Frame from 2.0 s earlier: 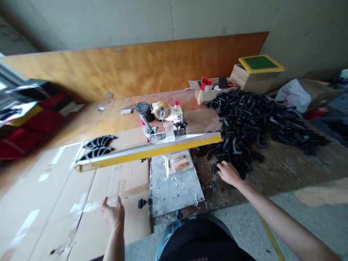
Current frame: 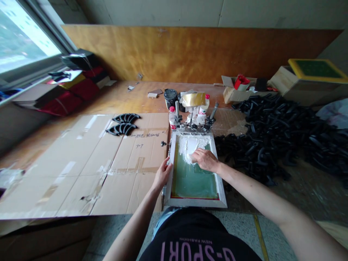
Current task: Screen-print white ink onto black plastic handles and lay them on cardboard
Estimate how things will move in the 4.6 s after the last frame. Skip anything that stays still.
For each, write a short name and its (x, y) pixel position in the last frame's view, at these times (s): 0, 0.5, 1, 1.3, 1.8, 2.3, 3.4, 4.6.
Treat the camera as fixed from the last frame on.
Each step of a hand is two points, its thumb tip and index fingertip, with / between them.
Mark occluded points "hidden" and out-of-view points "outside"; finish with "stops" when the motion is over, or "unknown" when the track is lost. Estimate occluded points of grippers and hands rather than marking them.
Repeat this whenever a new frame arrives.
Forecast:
aluminium screen-printing frame with green mesh: (194, 168) (195, 169) (207, 145) (209, 137) (209, 137) (209, 137) (196, 170) (200, 168)
small wooden squeegee: (194, 157) (196, 155) (195, 122) stops
curved black plastic handle: hidden hidden (197, 156) (194, 153) (177, 161) (149, 174) stops
left hand: (172, 164)/(170, 158) (172, 164)/(169, 158) (163, 135)/(167, 132) (182, 152)/(185, 153) unknown
right hand: (199, 158)/(195, 159) (193, 158)/(192, 157) (213, 143)/(212, 141) (196, 160)/(195, 158) (239, 147)/(238, 141) (209, 153)/(212, 150) (207, 137)/(209, 125) (209, 129)/(208, 121)

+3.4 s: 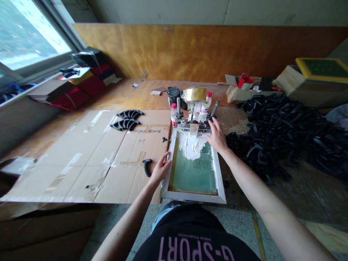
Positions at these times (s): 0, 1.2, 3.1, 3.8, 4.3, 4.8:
aluminium screen-printing frame with green mesh: (193, 164) (196, 160) (197, 160) (192, 162) (194, 163) (205, 130)
small wooden squeegee: (194, 130) (194, 130) (194, 130) (195, 152) (193, 134) (194, 120)
left hand: (172, 160)/(169, 154) (166, 149)/(169, 150) (165, 150)/(169, 149) (172, 161)/(169, 156) (171, 159)/(168, 153) (162, 126)/(167, 126)
right hand: (206, 134)/(209, 122) (209, 125)/(208, 118) unknown

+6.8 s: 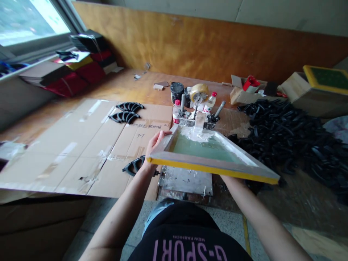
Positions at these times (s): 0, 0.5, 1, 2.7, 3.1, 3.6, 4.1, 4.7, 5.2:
aluminium screen-printing frame with green mesh: (202, 151) (207, 140) (200, 157) (209, 135) (202, 120) stops
curved black plastic handle: hidden (190, 152) hidden (197, 152) (196, 153) (122, 180) (118, 177) stops
curved black plastic handle: hidden hidden hidden hidden hidden (236, 161) (234, 156) (195, 151) (191, 150)
left hand: (163, 133)/(171, 136) (164, 122)/(172, 127) (166, 137)/(170, 143) (166, 125)/(172, 123) (187, 162)/(190, 165) (123, 179)/(132, 181) (124, 179)/(129, 186) (126, 182)/(129, 187) (125, 179)/(128, 184)

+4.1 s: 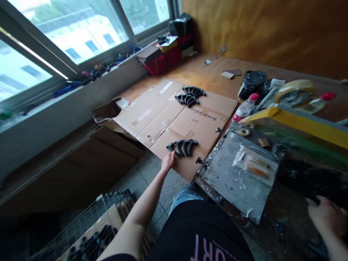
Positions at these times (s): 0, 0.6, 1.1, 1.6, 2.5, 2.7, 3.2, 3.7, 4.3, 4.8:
aluminium screen-printing frame with green mesh: (302, 125) (302, 125) (302, 125) (302, 125) (302, 125) (302, 125) (340, 165) (236, 171) stops
small wooden squeegee: (318, 130) (318, 130) (318, 130) (318, 130) (318, 130) (318, 130) (318, 130) (318, 130) (267, 168) (266, 166)
curved black plastic handle: (315, 201) (257, 163) (250, 160) (246, 158) (242, 155) (241, 156) (259, 164) stops
left hand: (174, 152)/(175, 159) (175, 155)/(175, 160) (174, 152)/(175, 157) (174, 150)/(174, 156) (183, 149)/(183, 157) (191, 148)/(191, 155) (244, 115)/(254, 120) (224, 158)/(220, 149) (223, 158)/(221, 153) (225, 157)/(221, 152)
right hand: (311, 198)/(317, 197) (254, 166)/(255, 162) (247, 164)/(252, 154) (243, 164)/(247, 152) (236, 157)/(238, 146) (231, 162)/(235, 152) (274, 188)/(268, 181) (281, 150)/(290, 136) (261, 170)/(255, 171) (260, 165)/(256, 163)

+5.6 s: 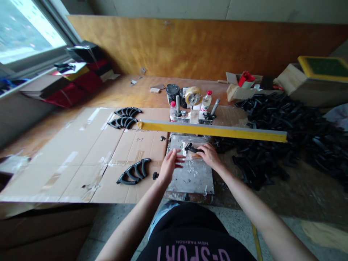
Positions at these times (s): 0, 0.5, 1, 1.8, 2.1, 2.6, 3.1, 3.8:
curved black plastic handle: (132, 174) (132, 174) (132, 174) (135, 167) (132, 166) (131, 167) (131, 166) (130, 164)
curved black plastic handle: (125, 180) (125, 180) (125, 180) (127, 170) (124, 171) (123, 170) (123, 168) (123, 165)
curved black plastic handle: (193, 149) (123, 190) (121, 182) (119, 179) (115, 179) (114, 178) (114, 176) (114, 170)
curved black plastic handle: hidden (235, 157) (233, 151) (195, 150) stops
left hand: (176, 147)/(180, 149) (126, 189)/(133, 190) (125, 181)/(126, 183) (145, 169)/(136, 169) (139, 173)/(132, 167) (136, 173)/(129, 168) (136, 172)/(131, 167) (136, 168)/(132, 165)
right hand: (196, 154)/(195, 152) (237, 160)/(232, 159) (232, 152)/(233, 149) (172, 161)/(170, 161) (142, 175)/(141, 168) (141, 172)/(142, 169) (141, 173)/(140, 169) (145, 178)/(140, 171)

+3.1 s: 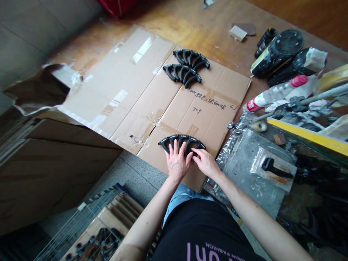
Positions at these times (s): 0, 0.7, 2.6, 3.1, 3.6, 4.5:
aluminium screen-printing frame with green mesh: (310, 141) (310, 141) hidden hidden (225, 170) (226, 162)
curved black plastic handle: (198, 147) (193, 144) (183, 95) stops
curved black plastic handle: (190, 144) (186, 140) (176, 91) stops
curved black plastic handle: (182, 140) (179, 135) (171, 89) stops
curved black plastic handle: (173, 139) (172, 133) (165, 87) stops
curved black plastic handle: (165, 145) (164, 136) (158, 88) stops
right hand: (194, 157)/(191, 149) (198, 165)/(192, 154) outside (334, 101)/outside outside outside

